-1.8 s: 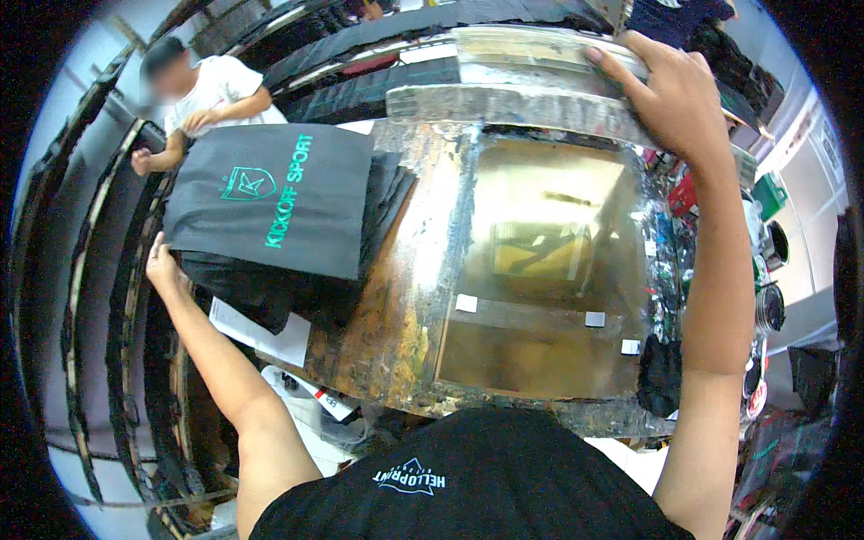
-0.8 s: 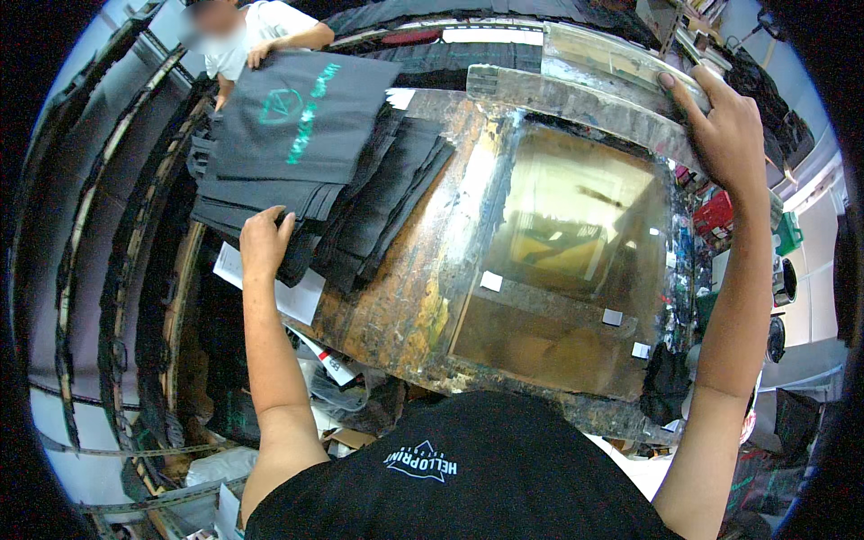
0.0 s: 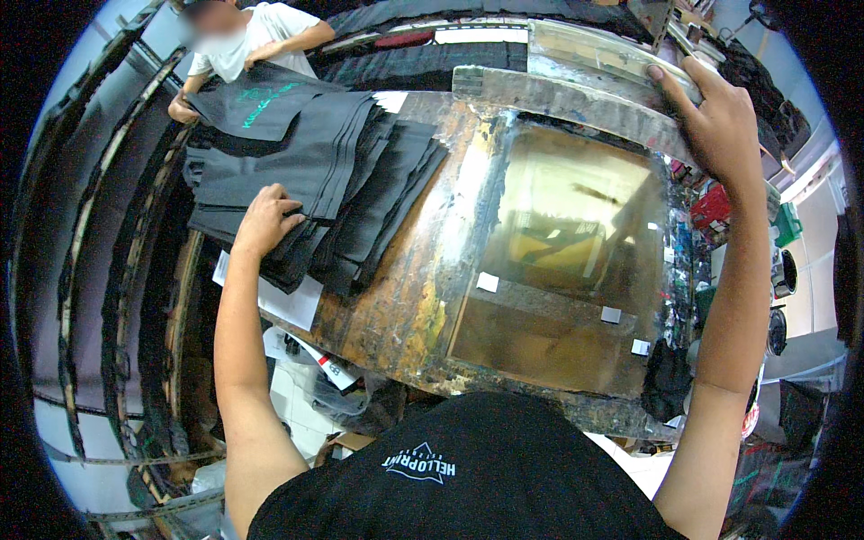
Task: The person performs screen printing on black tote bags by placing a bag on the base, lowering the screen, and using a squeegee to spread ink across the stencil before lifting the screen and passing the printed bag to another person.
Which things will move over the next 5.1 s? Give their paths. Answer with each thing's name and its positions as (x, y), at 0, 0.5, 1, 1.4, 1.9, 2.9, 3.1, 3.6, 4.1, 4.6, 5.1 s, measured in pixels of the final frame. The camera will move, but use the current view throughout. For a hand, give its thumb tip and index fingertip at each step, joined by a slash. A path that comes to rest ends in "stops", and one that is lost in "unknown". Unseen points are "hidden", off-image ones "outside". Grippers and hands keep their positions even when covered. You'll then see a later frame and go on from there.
wooden screen printing frame: (574, 100) (573, 101) (603, 114) (619, 117) (647, 136) (598, 200) (584, 221) (574, 223) (576, 225) (584, 218) (592, 224)
wooden squeegee: (607, 58) (608, 60) (618, 65) (622, 70) (631, 79) (596, 203) (576, 244) (561, 238) (571, 133) (574, 125) (580, 135)
black tote bag: (283, 162) (281, 151) (289, 134) (449, 196) (573, 217) (455, 177) stops
left hand: (298, 212)/(296, 196) (293, 207)/(292, 188) (278, 175)/(291, 149) (507, 276)/(521, 252) (616, 337)/(622, 282) (499, 239)/(478, 198) (492, 299)/(461, 254) (484, 315)/(451, 258) (486, 323)/(450, 268) (497, 285)/(470, 222) (569, 138)/(548, 120)
right hand: (657, 75)/(681, 74) (659, 79)/(684, 72) (656, 76)/(685, 82) (649, 63)/(686, 99) (648, 60)/(675, 79) (624, 225)/(650, 196) (612, 271)/(621, 235) (600, 259)/(606, 225) (596, 152)/(594, 121) (602, 137)/(600, 115) (602, 148)/(599, 128)

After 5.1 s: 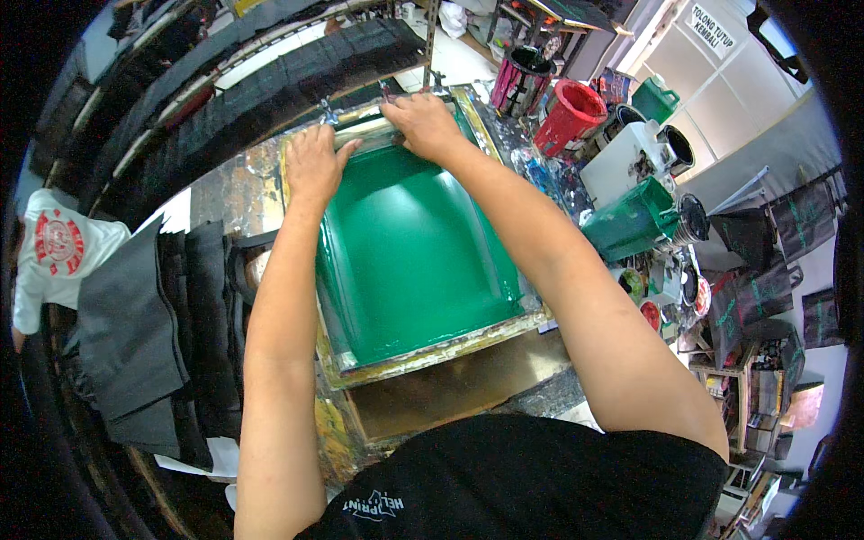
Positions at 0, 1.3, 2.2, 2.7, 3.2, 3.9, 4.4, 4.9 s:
wooden screen printing frame: (421, 243) (421, 243) (386, 170) (373, 121) (365, 107) (382, 91) (374, 97) (369, 98)
wooden squeegee: (371, 132) (431, 331) (345, 152) (342, 74) (313, 72) (337, 37) (333, 45) (322, 45)
black tote bag: (254, 256) (254, 256) (254, 256) (408, 225) (209, 321) (115, 465) stops
black tote bag: (128, 317) (128, 317) (128, 317) (128, 317) (128, 317) (128, 317) (124, 338) (160, 328)
left hand: (360, 146)/(329, 138) (390, 372)/(339, 341) (306, 301)/(229, 281) (303, 307)/(285, 280) (90, 391)/(79, 372) (127, 462)/(116, 462) (185, 375)/(159, 372) (237, 364)/(228, 357)
right hand: (403, 131)/(390, 113) (466, 332)/(460, 310) (357, 116)/(463, 93) (324, 16)/(429, 10) (337, 7)/(451, 20) (381, 18)/outside (376, 23)/(457, 5) (371, 23)/outside

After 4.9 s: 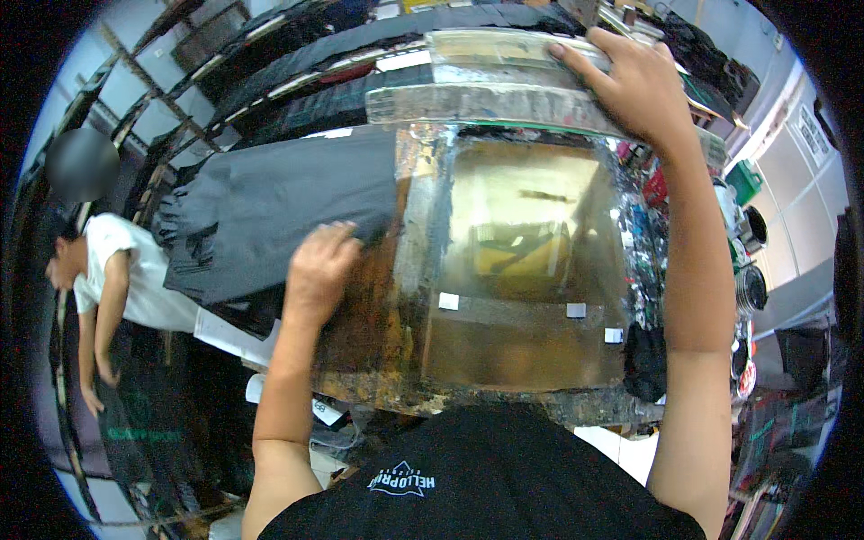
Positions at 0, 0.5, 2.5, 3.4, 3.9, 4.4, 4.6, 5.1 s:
wooden screen printing frame: (533, 105) (548, 120) (534, 201) (526, 233) (528, 228) (535, 222) stops
wooden squeegee: (527, 57) (542, 73) (529, 180) (512, 200) (510, 134) (511, 133) (510, 134) (516, 175)
black tote bag: (290, 209) (506, 225) (442, 162) stops
left hand: (355, 256)/(351, 246) (551, 313)/(551, 281) (430, 223)/(410, 192) (449, 339)/(409, 290) (453, 341)/(412, 289) (474, 220)/(445, 170) (508, 151)/(487, 118) (508, 179)/(483, 169)
right hand: (560, 54)/(594, 53) (546, 46)/(590, 70) (559, 183)/(586, 152) (548, 219)/(549, 185) (535, 148)/(530, 115) (542, 142)/(537, 118) (541, 144)/(536, 125) (548, 180)/(542, 165)

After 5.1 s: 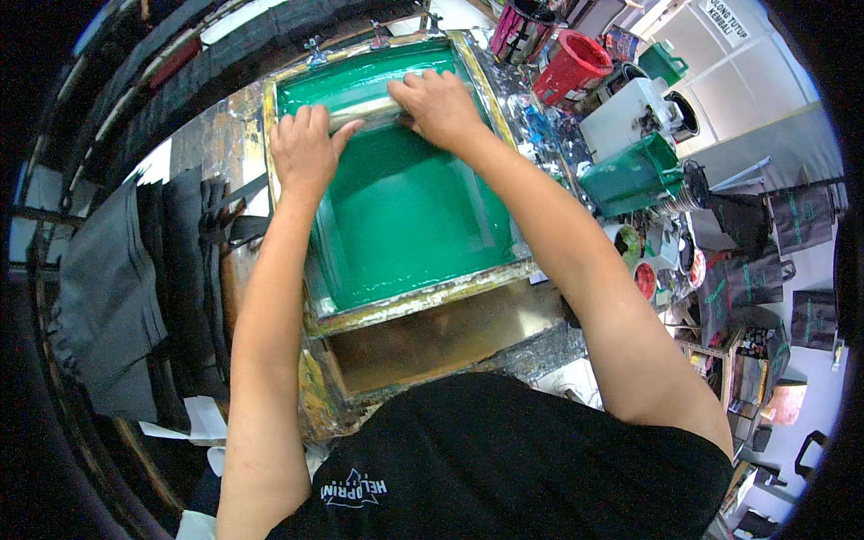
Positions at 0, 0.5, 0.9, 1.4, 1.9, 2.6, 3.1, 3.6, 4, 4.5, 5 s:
wooden screen printing frame: (402, 182) (402, 182) (402, 182) (400, 182) (391, 166) (374, 64) (356, 47) (341, 45) (325, 51) (355, 41) (350, 49)
wooden squeegee: (365, 116) (409, 255) (407, 268) (416, 278) (370, 136) outside outside outside outside outside outside
black tote bag: (246, 216) (246, 216) (246, 216) (246, 216) (246, 216) (401, 170) (158, 325) hidden hidden hidden hidden
black tote bag: (111, 283) (111, 283) (111, 283) (111, 283) (111, 283) (111, 283) (111, 283) (111, 283) (111, 283) (101, 291) (77, 287)
left hand: (356, 125)/(320, 124) (400, 265)/(360, 265) (398, 296)/(361, 266) (349, 329)/(291, 294) (260, 268)/(172, 248) (284, 247)/(262, 213) (67, 369)/(50, 349) (110, 490)/(104, 505) (139, 331)/(130, 333) (134, 328)/(134, 339) (92, 322)/(84, 306)
right hand: (408, 108)/(395, 92) (457, 237)/(447, 225) (459, 260)/(450, 242) (445, 299)/(454, 259) (388, 152)/(471, 91) outside outside outside outside outside outside

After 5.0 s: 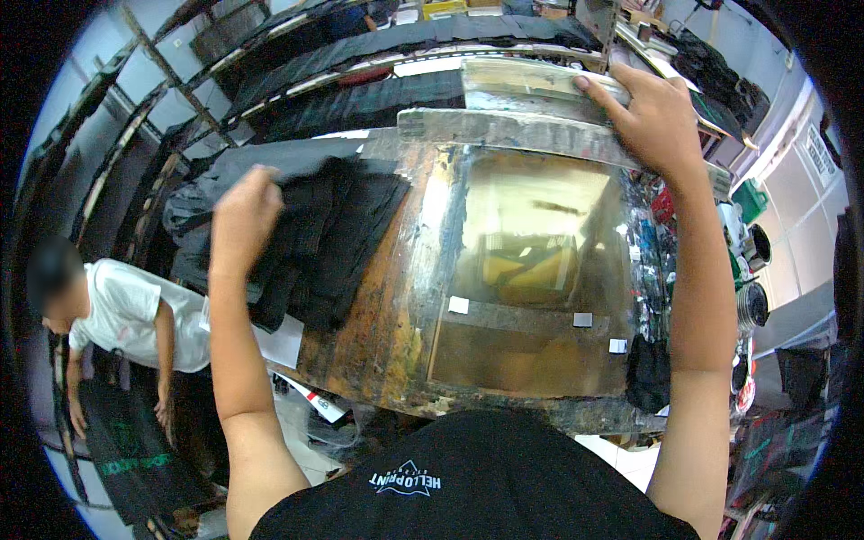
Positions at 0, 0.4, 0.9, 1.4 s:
wooden screen printing frame: (547, 132) (565, 135) (581, 137) (576, 139)
black tote bag: (250, 173) (421, 213) (543, 228) (546, 243)
left hand: (272, 193)/(271, 180) (513, 280)/(510, 265) (557, 353)/(561, 292) (560, 367)/(561, 306)
right hand: (582, 86)/(613, 84) (580, 81)/(613, 85) (587, 60)/(620, 93) (573, 61)/(602, 78)

